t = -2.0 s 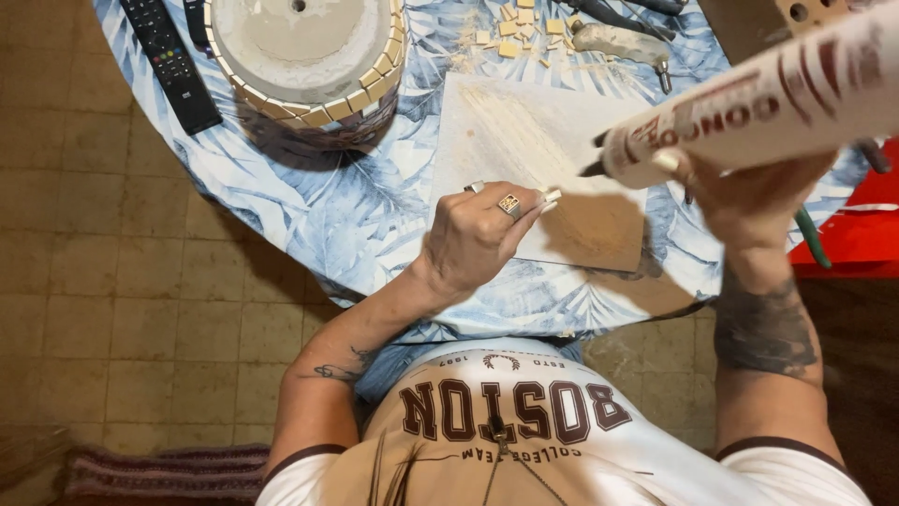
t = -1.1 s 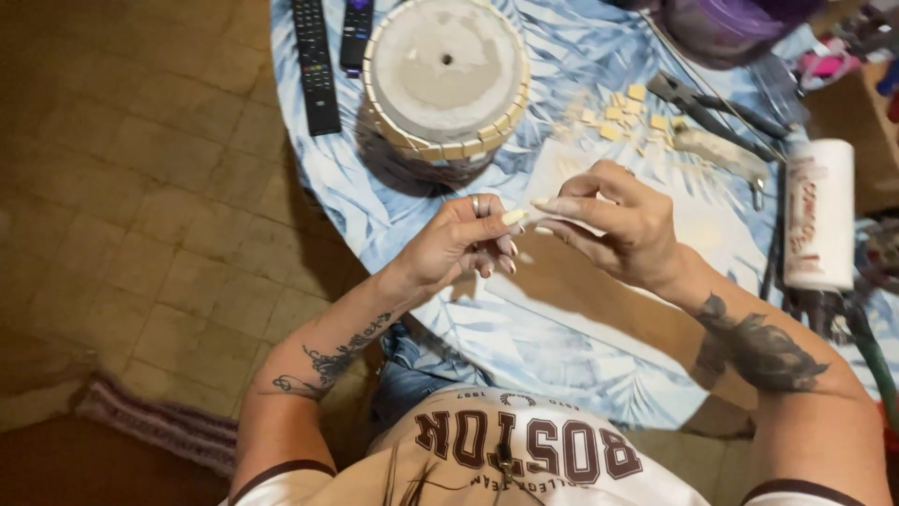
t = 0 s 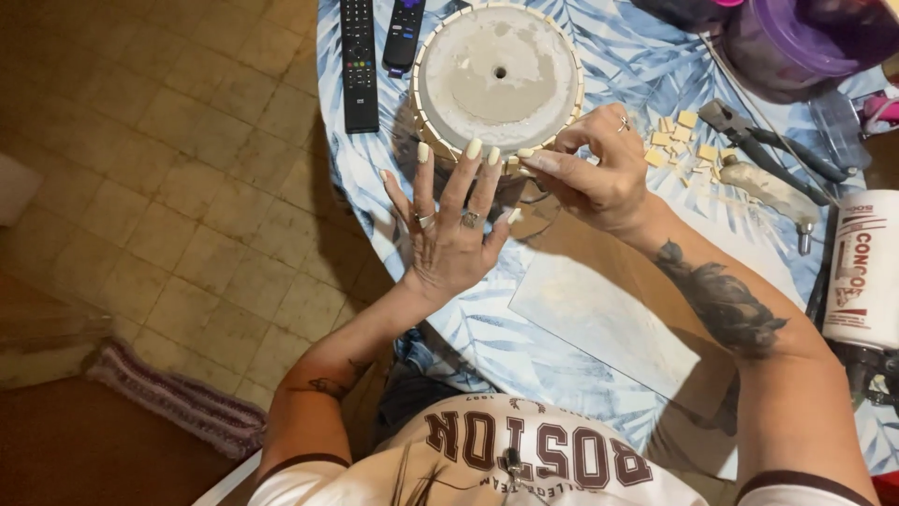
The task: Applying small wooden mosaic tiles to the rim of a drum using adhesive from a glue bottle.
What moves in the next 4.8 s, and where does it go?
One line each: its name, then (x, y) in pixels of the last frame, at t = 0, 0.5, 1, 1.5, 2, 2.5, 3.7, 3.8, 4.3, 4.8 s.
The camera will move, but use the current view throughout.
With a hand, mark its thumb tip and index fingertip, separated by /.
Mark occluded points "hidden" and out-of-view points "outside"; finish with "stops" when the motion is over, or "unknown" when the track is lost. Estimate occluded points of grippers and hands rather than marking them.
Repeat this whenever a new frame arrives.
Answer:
left hand: (506, 207)/(500, 157) (511, 205)/(508, 156) (513, 203)/(510, 155) (514, 203)/(510, 155) (513, 205)/(506, 159) (510, 200)/(510, 156) (507, 200)/(492, 156) (507, 200)/(490, 153) (493, 200)/(488, 154) (480, 208)/(481, 157)
right hand: (530, 159)/(533, 160) (531, 154)/(531, 155) (526, 153)/(544, 147) (526, 154)/(532, 154) (529, 149)/(529, 145) (535, 205)/(542, 176) (514, 207)/(512, 161) (512, 207)/(511, 160) (513, 202)/(513, 159) (517, 201)/(518, 177)

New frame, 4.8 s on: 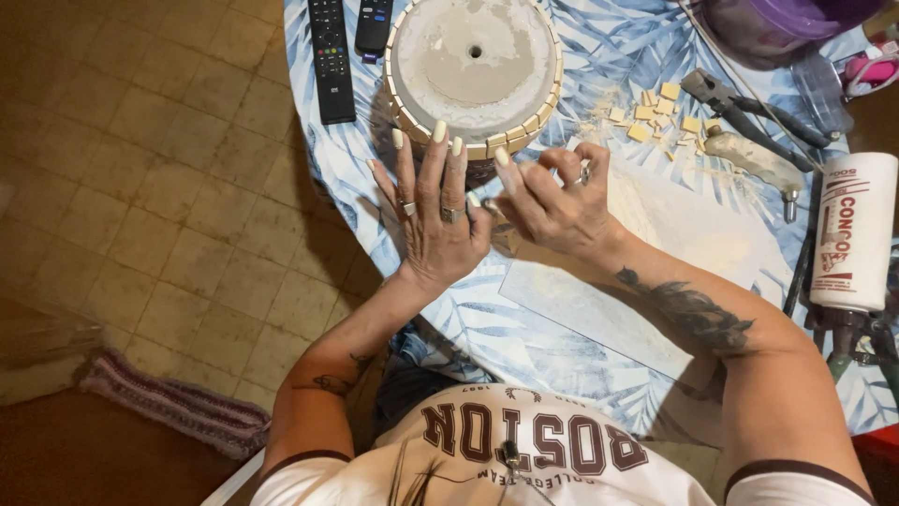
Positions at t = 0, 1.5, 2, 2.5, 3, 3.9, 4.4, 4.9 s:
left hand: (463, 197)/(460, 144) (450, 201)/(433, 152) (452, 203)/(440, 153) (451, 204)/(442, 156) (452, 203)/(442, 155) (453, 203)/(443, 155) stops
right hand: (500, 188)/(500, 162) (509, 186)/(522, 189) (513, 182)/(520, 190) (514, 178)/(518, 188) (516, 177)/(520, 188) (516, 176)/(519, 187) stops

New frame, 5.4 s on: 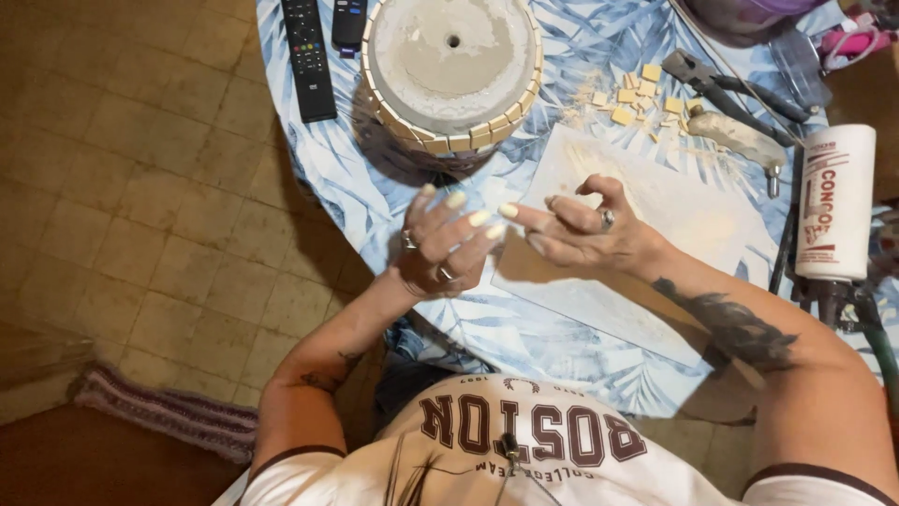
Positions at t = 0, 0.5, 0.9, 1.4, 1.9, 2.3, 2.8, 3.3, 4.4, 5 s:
small pale yellow mosaic tile: hidden hidden hidden hidden hidden hidden hidden hidden (668, 119) (588, 175)
left hand: (485, 230)/(496, 232) (567, 287)/(542, 276) (586, 272)/(597, 265) (587, 300)/(598, 285) (588, 307)/(601, 292) (590, 308)/(600, 291) (577, 295)/(589, 277) (578, 300)/(589, 281) (581, 298)/(592, 280) (541, 246)/(549, 202)
right hand: (543, 228)/(543, 236) (604, 255)/(616, 259) (689, 168)/(688, 154) (702, 141)/(692, 127) (748, 111)/(727, 101) (718, 126)/(708, 126) (681, 144)/(680, 117) (682, 124)/(678, 123) (684, 113)/(683, 114) (589, 181)/(588, 165)

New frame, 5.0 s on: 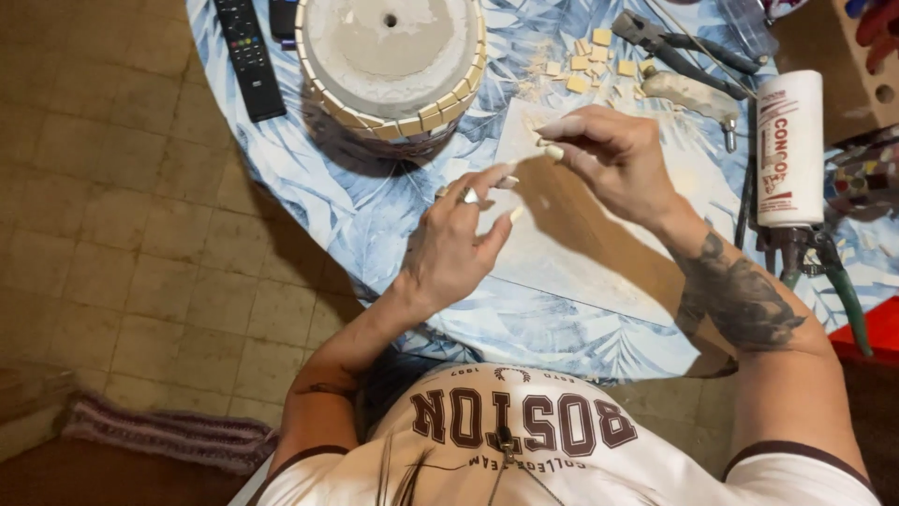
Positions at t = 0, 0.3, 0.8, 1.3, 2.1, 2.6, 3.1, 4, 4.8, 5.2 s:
small pale yellow mosaic tile: (544, 143) (484, 161) (448, 163) (428, 156) (499, 214) (514, 215) (526, 215) (595, 220) stops
left hand: (504, 220)/(506, 174) (466, 189)/(466, 157) (430, 176)/(431, 154) (410, 168)/(410, 150) (474, 180)/(481, 167) (499, 196)/(509, 181) (518, 216)/(528, 188) (575, 243)/(579, 226) (585, 241)/(590, 219) (586, 247)/(589, 224)
right hand: (545, 149)/(542, 133) (501, 164)/(504, 127) (463, 162)/(478, 149) (442, 156)/(458, 148) (535, 164)/(538, 154) (503, 226)/(508, 215) (537, 214)/(538, 210) (585, 228)/(600, 220) (601, 222)/(589, 252) (593, 230)/(585, 255)

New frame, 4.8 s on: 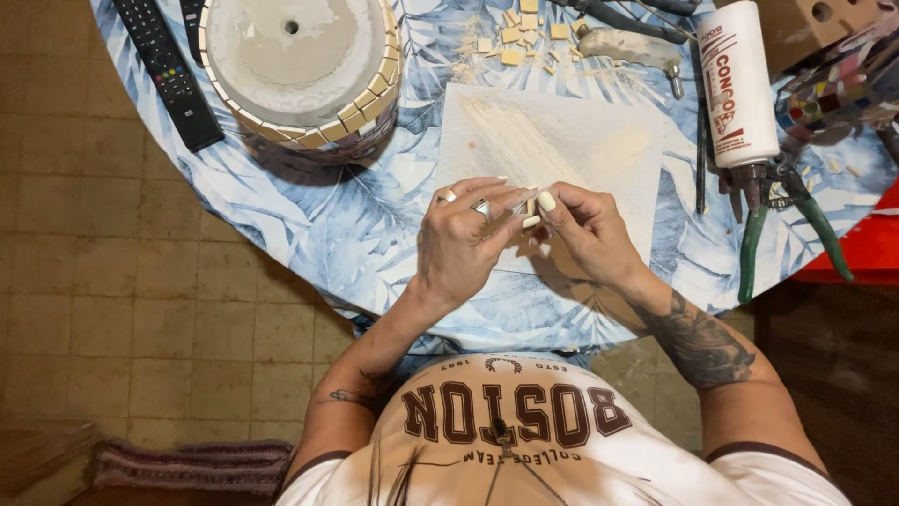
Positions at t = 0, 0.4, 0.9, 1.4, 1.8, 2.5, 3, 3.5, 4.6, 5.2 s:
small pale yellow mosaic tile: (532, 202) (529, 201) hidden hidden hidden hidden hidden hidden (573, 194) (577, 199)
left hand: (526, 217)/(527, 194) (527, 222)/(527, 199) (537, 287)/(534, 242) (541, 308)/(536, 243) (539, 311)/(536, 241) (539, 315)/(536, 243) (537, 318)/(534, 244) (538, 320)/(537, 243) (549, 225)/(574, 181) (563, 231)/(574, 201)
right hand: (536, 195)/(532, 227) (530, 204)/(530, 230) (550, 218)/(557, 220) (567, 233)/(577, 241) (485, 123)/(489, 136) (473, 128)/(490, 132) (502, 160)/(526, 172) (589, 247)/(606, 253) (580, 203)/(581, 233) (576, 194)/(572, 228)

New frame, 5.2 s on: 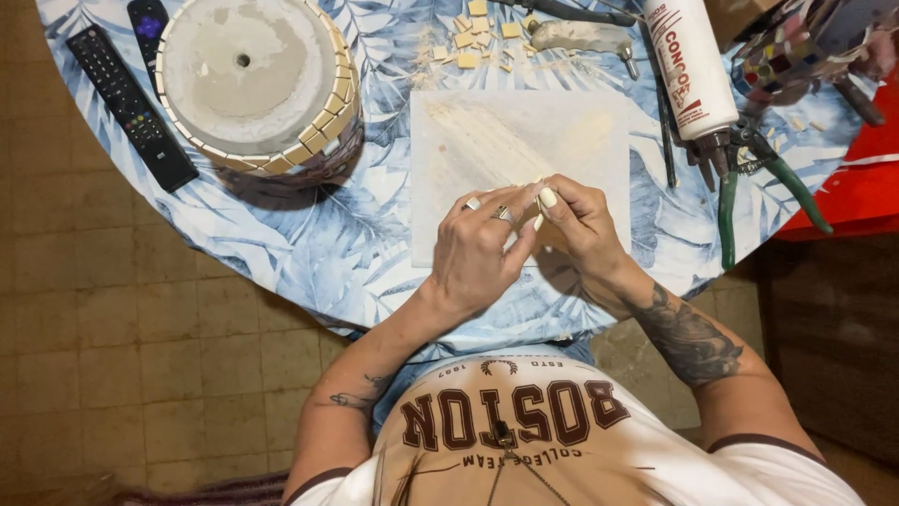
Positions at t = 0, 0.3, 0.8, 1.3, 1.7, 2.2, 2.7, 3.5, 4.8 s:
small pale yellow mosaic tile: (539, 190) (536, 194) (536, 195) hidden hidden hidden hidden hidden (528, 208)
left hand: (532, 222)/(538, 191) (529, 223)/(531, 215) (527, 236)/(537, 198) (526, 281)/(521, 224) (520, 296)/(512, 235) (523, 302)/(514, 235) (521, 307)/(511, 235) (525, 305)/(516, 238) (514, 227)/(513, 219)
right hand: (538, 185)/(540, 219) (541, 197)/(541, 225) (531, 198)/(523, 220) (557, 219)/(570, 225) (458, 130)/(468, 146) (551, 224)/(565, 230) (530, 213)/(549, 219) (595, 248)/(609, 253) (546, 196)/(534, 229)

